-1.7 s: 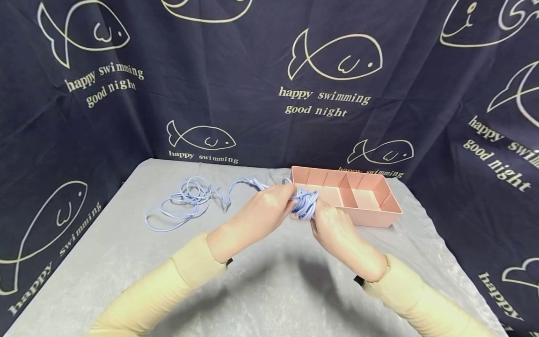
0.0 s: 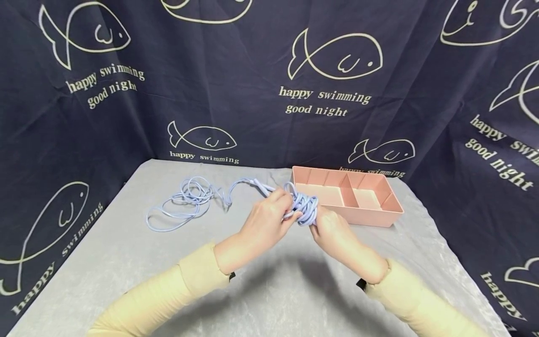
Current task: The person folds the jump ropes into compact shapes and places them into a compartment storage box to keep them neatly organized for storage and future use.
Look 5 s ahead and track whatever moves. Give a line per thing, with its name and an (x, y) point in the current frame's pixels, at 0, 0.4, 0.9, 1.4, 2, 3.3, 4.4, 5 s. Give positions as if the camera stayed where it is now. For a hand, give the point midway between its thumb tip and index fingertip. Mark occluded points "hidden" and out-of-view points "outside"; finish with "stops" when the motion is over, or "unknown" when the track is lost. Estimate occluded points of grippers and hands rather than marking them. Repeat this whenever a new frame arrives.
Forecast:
light blue jump rope: (305, 208) (311, 201) (342, 173) (362, 167) (366, 177) (362, 193) hidden (376, 201)
light blue jump rope: (199, 198) (199, 198) (199, 198) (199, 198) (199, 198) (205, 196) (207, 203) (214, 210)
left hand: (300, 214) (303, 210) (296, 184) (281, 178) (275, 189) (271, 187) (285, 178) (292, 191)
right hand: (317, 215) (327, 211) (359, 185) (378, 177) (382, 186) (380, 196) (339, 171) (302, 204)

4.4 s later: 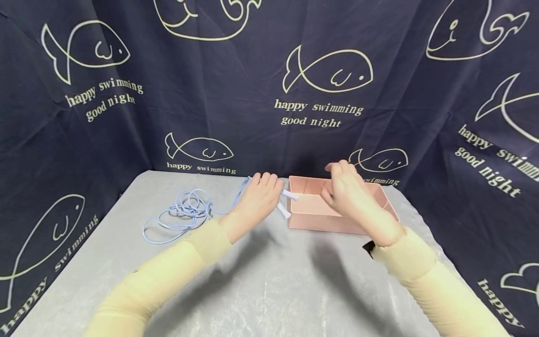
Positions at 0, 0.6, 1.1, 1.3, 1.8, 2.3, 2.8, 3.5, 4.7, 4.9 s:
light blue jump rope: (205, 211) (211, 217) (211, 219) (208, 219) (210, 223) (208, 222) (211, 221) (269, 206) (297, 218) (294, 214)
left hand: (281, 187) (288, 200) (283, 209) (280, 210) (283, 208) (282, 208) (282, 211) (271, 216) (298, 199) (290, 190)
right hand: (334, 179) (298, 212) (304, 213) (305, 212) (298, 208) (300, 209) (301, 209) (336, 192) (313, 201) (310, 202)

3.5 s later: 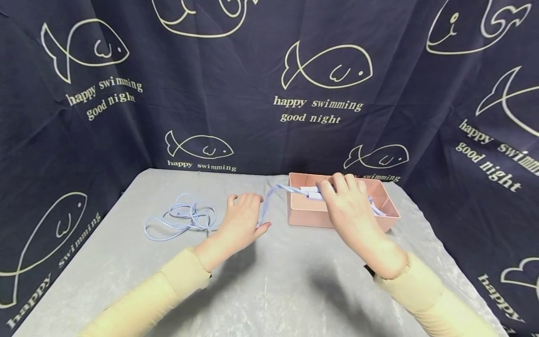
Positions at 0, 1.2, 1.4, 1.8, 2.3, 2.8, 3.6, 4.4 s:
light blue jump rope: (265, 201) (293, 213) (290, 208) (284, 209) (287, 214) (296, 199) (302, 196) (279, 229)
left hand: (270, 213) (296, 195) (289, 186) (279, 180) (282, 180) (281, 211) (291, 226) (271, 165)
right hand: (335, 189) (311, 198) (308, 198) (300, 203) (301, 208) (321, 187) (327, 183) (296, 218)

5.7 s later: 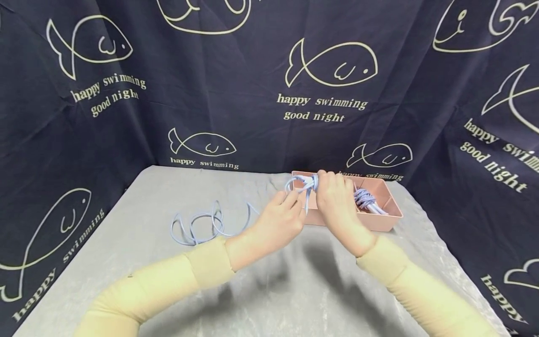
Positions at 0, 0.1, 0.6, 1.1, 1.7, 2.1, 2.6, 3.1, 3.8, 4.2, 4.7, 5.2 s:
light blue jump rope: (308, 184) (304, 189) (280, 223) (291, 209) (314, 175) (303, 189) (286, 218) (283, 224) (296, 182) (298, 178) (296, 189) (280, 221)
left hand: (303, 206) (306, 202) (291, 171) (283, 182) (295, 213) (308, 208) (295, 168) (278, 174) (284, 200) (286, 208) (296, 200) (288, 179)
right hand: (326, 178) (321, 185) (298, 216) (307, 202) (331, 171) (321, 183) (304, 207) (298, 212) (312, 175) (318, 173) (309, 190) (295, 213)

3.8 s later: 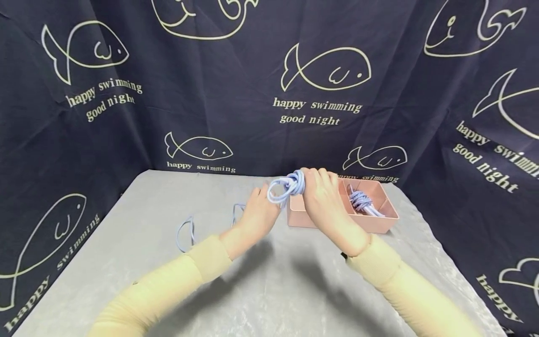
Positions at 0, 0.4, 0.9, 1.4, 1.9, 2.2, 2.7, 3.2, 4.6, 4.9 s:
light blue jump rope: (292, 184) (294, 180) (292, 192) (277, 224) (281, 224) (286, 213) (297, 189) (301, 185) (285, 218) (294, 199)
left hand: (281, 203) (283, 211) (293, 202) (285, 182) (273, 186) (278, 198) (287, 215) (296, 215) (283, 194) (283, 203)
right hand: (308, 177) (314, 176) (305, 192) (292, 215) (296, 219) (302, 211) (313, 189) (319, 183) (301, 217) (309, 201)

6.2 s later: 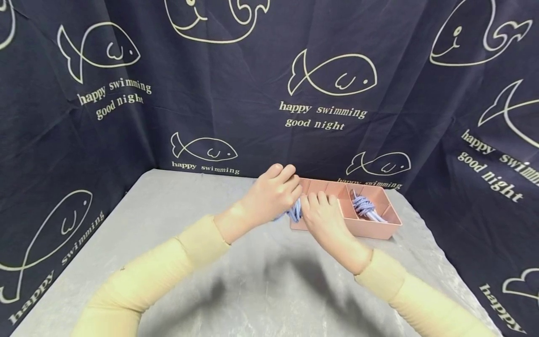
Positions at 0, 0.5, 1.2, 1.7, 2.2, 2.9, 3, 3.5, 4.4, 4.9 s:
light blue jump rope: (295, 211) (284, 224) (294, 212) (313, 188) (314, 179) (302, 200) (302, 220) (301, 213) (309, 197) (308, 197)
left hand: (297, 184) (292, 177) (290, 186) (289, 199) (299, 225) (302, 226) (304, 226) (310, 202) (311, 204) (302, 196)
right hand: (312, 203) (301, 217) (311, 208) (326, 192) (331, 181) (316, 198) (313, 204) (314, 201) (318, 199) (319, 197)

